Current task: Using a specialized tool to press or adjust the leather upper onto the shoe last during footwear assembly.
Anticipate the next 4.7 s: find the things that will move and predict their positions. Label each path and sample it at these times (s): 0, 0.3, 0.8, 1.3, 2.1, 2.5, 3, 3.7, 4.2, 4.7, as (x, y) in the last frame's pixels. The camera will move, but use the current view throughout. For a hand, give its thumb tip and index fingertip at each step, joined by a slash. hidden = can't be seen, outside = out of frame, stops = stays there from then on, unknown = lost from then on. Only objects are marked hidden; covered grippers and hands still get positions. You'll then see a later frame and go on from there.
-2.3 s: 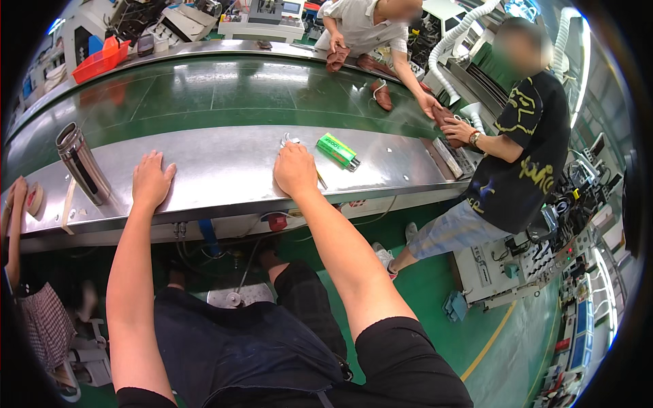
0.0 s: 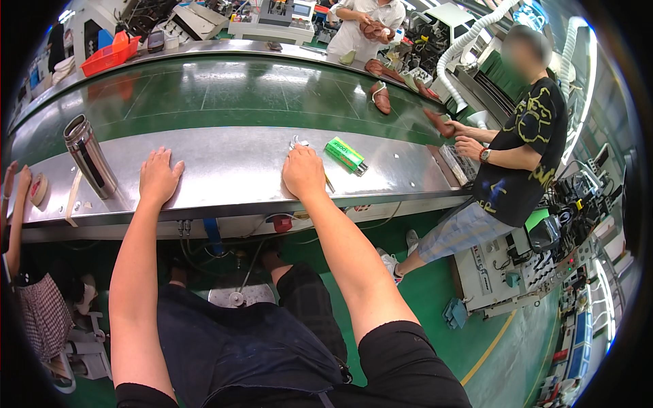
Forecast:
right hand: (289, 159)/(291, 157) (288, 159)/(292, 158) (288, 160)/(292, 157) (288, 160)/(291, 157) (287, 160)/(291, 159) (287, 160)/(291, 159) (287, 162)/(291, 162) (282, 186)/(283, 167) (307, 299)/(324, 289) (310, 315)/(315, 309)

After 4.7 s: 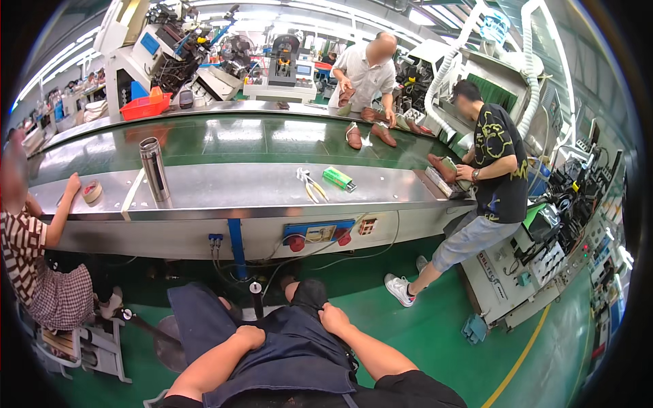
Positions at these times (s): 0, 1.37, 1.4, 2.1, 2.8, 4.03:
left hand: (258, 338)/(257, 338) (328, 259)/(336, 246) (327, 264)/(334, 247) (312, 259)/(321, 247) (308, 237)/(317, 250) (294, 233)/(309, 245)
right hand: (320, 312)/(325, 309) (322, 245)/(318, 232) (322, 245)/(318, 231) (312, 245)/(310, 225) (315, 246)/(311, 242) (309, 245)/(302, 242)

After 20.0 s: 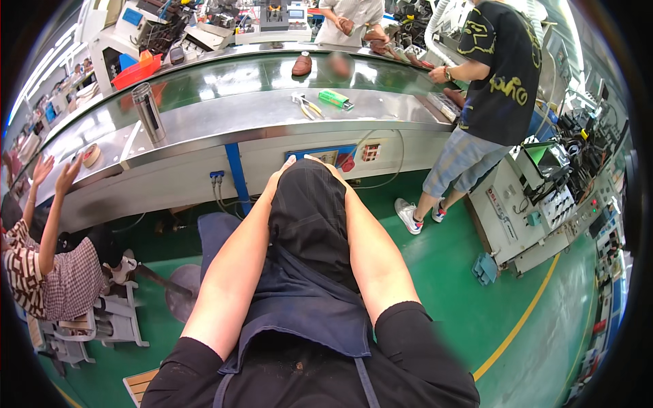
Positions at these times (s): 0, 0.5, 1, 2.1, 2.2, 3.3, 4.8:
metal lasting pliers with yellow handles: (305, 104) (305, 104) (305, 104) (263, 85) (259, 85) (251, 87) (251, 83)
left hand: (290, 155)/(305, 166) (289, 160)/(303, 171) (286, 188)/(295, 198) (240, 91)/(234, 88) (240, 89)/(234, 87) (247, 83)/(244, 81) (247, 82)/(243, 80)
right hand: (308, 167)/(303, 156) (305, 160)/(298, 165) (316, 172)/(312, 180) (255, 97)/(263, 89) (253, 95)/(261, 88) (248, 95)/(250, 93) (247, 92)/(249, 91)

